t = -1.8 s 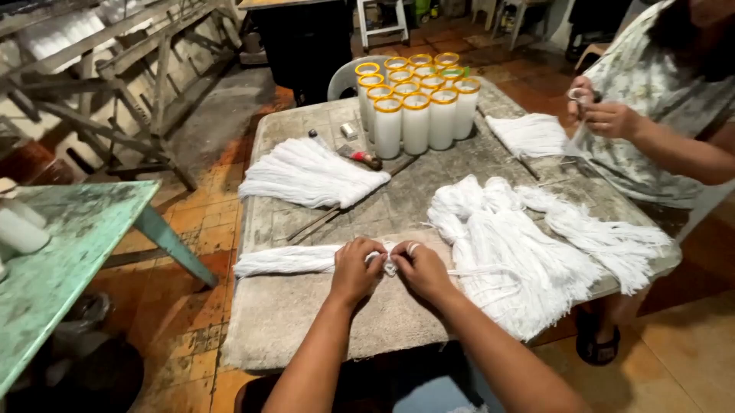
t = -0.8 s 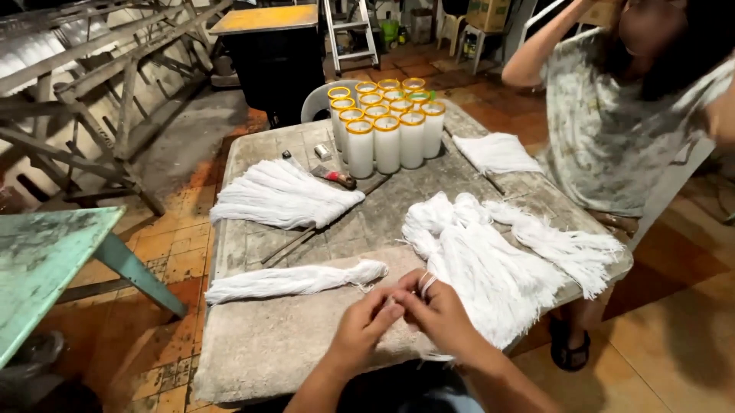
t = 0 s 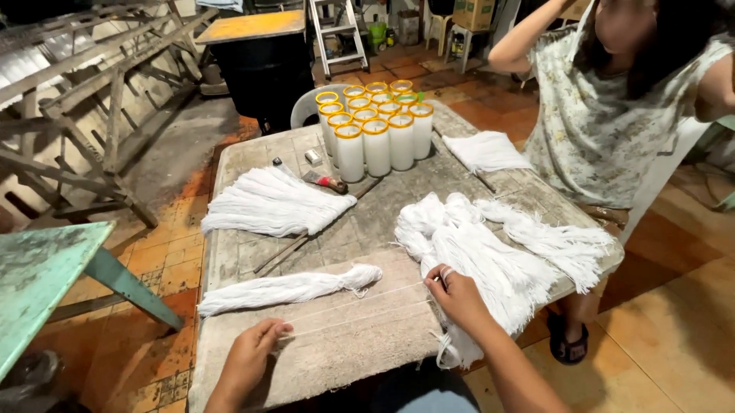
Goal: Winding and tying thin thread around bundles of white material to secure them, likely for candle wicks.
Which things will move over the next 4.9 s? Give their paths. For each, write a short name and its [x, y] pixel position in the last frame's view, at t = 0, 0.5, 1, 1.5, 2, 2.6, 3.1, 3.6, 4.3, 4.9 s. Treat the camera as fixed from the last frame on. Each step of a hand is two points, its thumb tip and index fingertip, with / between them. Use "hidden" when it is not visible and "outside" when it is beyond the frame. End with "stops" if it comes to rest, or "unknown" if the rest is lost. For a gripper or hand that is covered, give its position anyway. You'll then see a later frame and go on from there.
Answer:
looped bunch of white wick strings: [443, 315] [443, 317] [442, 320] [443, 317] [443, 321] [446, 320] [457, 317] stops
thin white thread: [358, 312] [353, 314] [354, 316] [355, 314] [354, 315] [356, 313] [374, 319] [375, 316] [368, 318] [378, 322]
left hand: [281, 327]/[294, 332] [275, 322]/[288, 327] [275, 323]/[287, 325] [276, 322]/[287, 325] [276, 325]/[287, 325] [275, 324]/[286, 323] [243, 330]/[248, 335] [255, 334]/[256, 329] [288, 324]/[288, 325] [314, 334]/[311, 339]
right hand: [429, 280]/[428, 285] [423, 282]/[426, 291] [421, 284]/[422, 292] [421, 282]/[424, 291] [421, 284]/[424, 292] [423, 281]/[428, 292] [457, 255]/[463, 264] [465, 252]/[463, 263] [462, 255]/[460, 265] [469, 247]/[469, 265]

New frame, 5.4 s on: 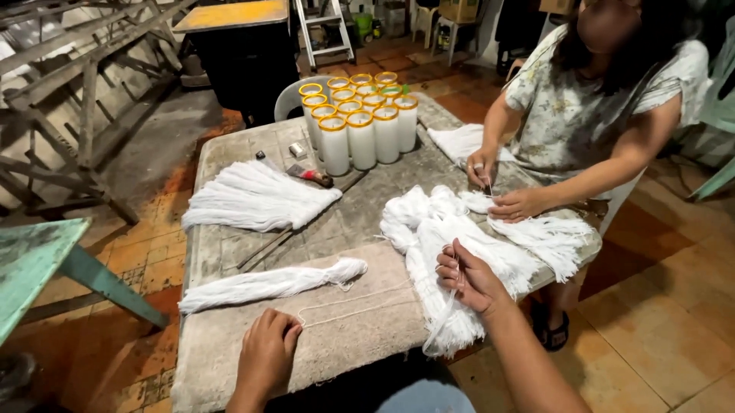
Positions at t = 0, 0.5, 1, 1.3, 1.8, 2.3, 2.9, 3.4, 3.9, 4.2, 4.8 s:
looped bunch of white wick strings: [446, 310] [449, 316] [447, 311] [465, 301] [483, 287] [383, 314] [366, 351] [380, 322] [386, 321] [387, 319] [393, 310]
thin white thread: [362, 306] [362, 313] [363, 311] [365, 307] [374, 306] [353, 326] [354, 352] [348, 329] [344, 324] [347, 326] [350, 320]
left hand: [300, 327]/[298, 331] [301, 324]/[299, 324] [303, 331]/[303, 333] [302, 331]/[299, 338] [302, 332]/[302, 332] [356, 330]/[365, 313] [366, 354]/[370, 350] [344, 330]/[344, 325] [344, 329]/[343, 332] [348, 331]/[346, 336] [340, 321]/[342, 319]
right hand: [455, 240]/[453, 253] [455, 251]/[451, 260] [455, 248]/[451, 260] [479, 245]/[479, 246] [478, 239]/[483, 243] [350, 324]/[349, 323] [345, 340]/[353, 341] [355, 325]/[356, 331] [357, 326]/[348, 326] [352, 325]/[355, 331] [370, 314]/[364, 311]

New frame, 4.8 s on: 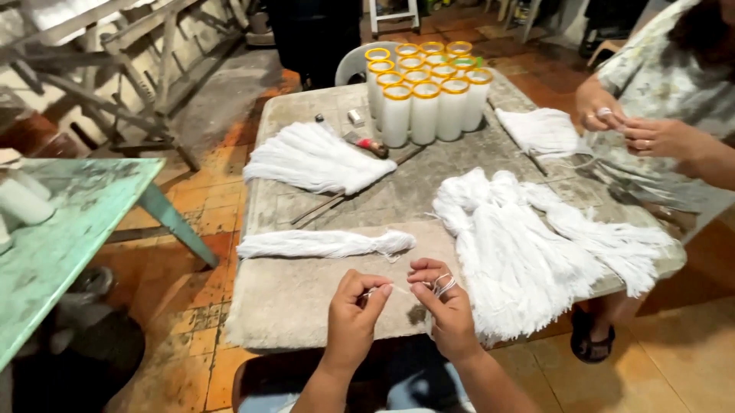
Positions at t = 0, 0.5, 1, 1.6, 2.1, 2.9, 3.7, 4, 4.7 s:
looped bunch of white wick strings: [442, 286] [433, 291] [431, 292] [435, 294] [421, 303] [407, 334] [464, 238] [478, 214] [420, 239]
thin white thread: [397, 288] [384, 294] [407, 292] [408, 303] [393, 302] [400, 326] hidden hidden hidden
left hand: [388, 287]/[391, 285] [389, 290]/[392, 286] [399, 295]/[404, 289] [399, 300]/[407, 301] [384, 294]/[388, 301] [397, 311]/[402, 312] [352, 270]/[354, 281] [379, 237]/[378, 233] [391, 260]/[391, 257]
right hand: [417, 286]/[411, 282] [402, 297]/[403, 294] [423, 284]/[420, 299] [422, 305]/[421, 307] [393, 319]/[393, 325] [388, 375]/[375, 361] [715, 233]/[711, 242] [448, 211]/[447, 199] [406, 250]/[403, 248]

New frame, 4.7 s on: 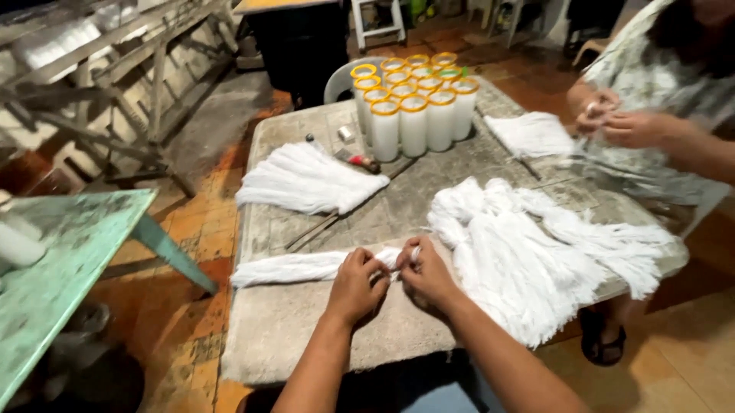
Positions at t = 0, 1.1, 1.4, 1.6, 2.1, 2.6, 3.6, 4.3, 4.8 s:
looped bunch of white wick strings: [415, 255] [467, 251] [474, 254] [455, 252] [423, 246] [419, 246] [415, 233] [423, 233] [422, 234]
left hand: [386, 278]/[385, 275] [360, 269]/[366, 272] [361, 273]/[368, 277] [367, 276]/[371, 278] [369, 257]/[369, 255] [387, 244]/[382, 249] [380, 240]/[377, 240] [373, 236]/[375, 237] [385, 244]/[383, 240]
right hand: [401, 267]/[397, 265] [436, 240]/[494, 216] [439, 238]/[508, 225] [418, 244]/[444, 218] [405, 264]/[399, 240] [407, 264]/[397, 241] [386, 244]/[385, 239] [391, 244]/[392, 233] [390, 245]/[390, 232]

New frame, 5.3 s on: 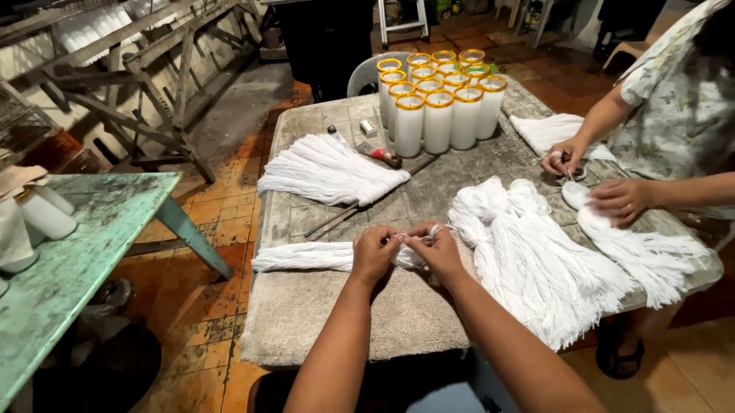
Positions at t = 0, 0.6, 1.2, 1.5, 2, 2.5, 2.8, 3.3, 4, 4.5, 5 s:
looped bunch of white wick strings: [436, 231] [543, 215] [530, 277] [469, 312] [472, 267] [512, 340] [515, 340] [509, 340] [507, 339] [500, 338] [606, 283]
thin white thread: [404, 237] [447, 217] [472, 288] [419, 285] [435, 280] [413, 296] [413, 299] [408, 299] [411, 301] [416, 300] [446, 302]
left hand: [404, 236]/[401, 236] [401, 243]/[400, 242] [462, 293]/[449, 304] [400, 339]/[356, 356] [443, 288]/[446, 293] [339, 299]/[340, 314] [299, 291]/[301, 299] [324, 296]/[322, 298] [324, 298]/[321, 297] [345, 316]/[340, 317] [347, 315]/[342, 317]
right hand: [403, 239]/[407, 233] [599, 142]/[599, 147] [483, 286]/[482, 288] [434, 254]/[436, 260] [439, 278]/[443, 284] [530, 282]/[507, 276] [534, 290]/[519, 284] [529, 291]/[529, 290] [525, 293]/[523, 291] [523, 292]/[509, 287] [567, 274]/[568, 280]

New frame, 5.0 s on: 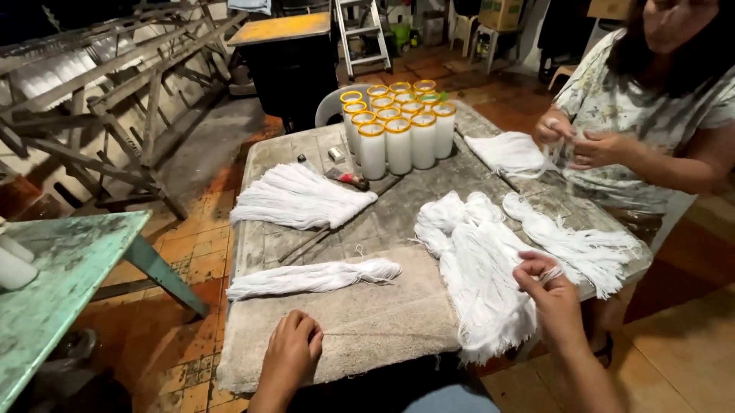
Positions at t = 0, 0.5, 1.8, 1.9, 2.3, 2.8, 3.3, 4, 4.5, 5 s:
looped bunch of white wick strings: [549, 278] [413, 335] [416, 325] [421, 322] [410, 335] [502, 285] [421, 255] [445, 291] [451, 294] [455, 295]
thin white thread: [413, 311] [367, 337] [383, 333] [382, 329] [389, 326] [417, 308] hidden hidden hidden hidden
left hand: [322, 335]/[317, 338] [392, 340]/[393, 315] [383, 337]/[381, 337] [380, 333]/[378, 334] [382, 333]/[381, 329] [374, 330]/[373, 333] [361, 248]/[355, 256] [365, 259]/[364, 258] stops
right hand: [516, 273]/[517, 278] [385, 337]/[379, 334] [386, 331]/[385, 332] [384, 332]/[388, 327] [411, 308]/[406, 322] [529, 252]/[519, 242] [385, 246]/[382, 240] [387, 246]/[378, 254] [378, 262]/[375, 258] [379, 255]/[380, 259]

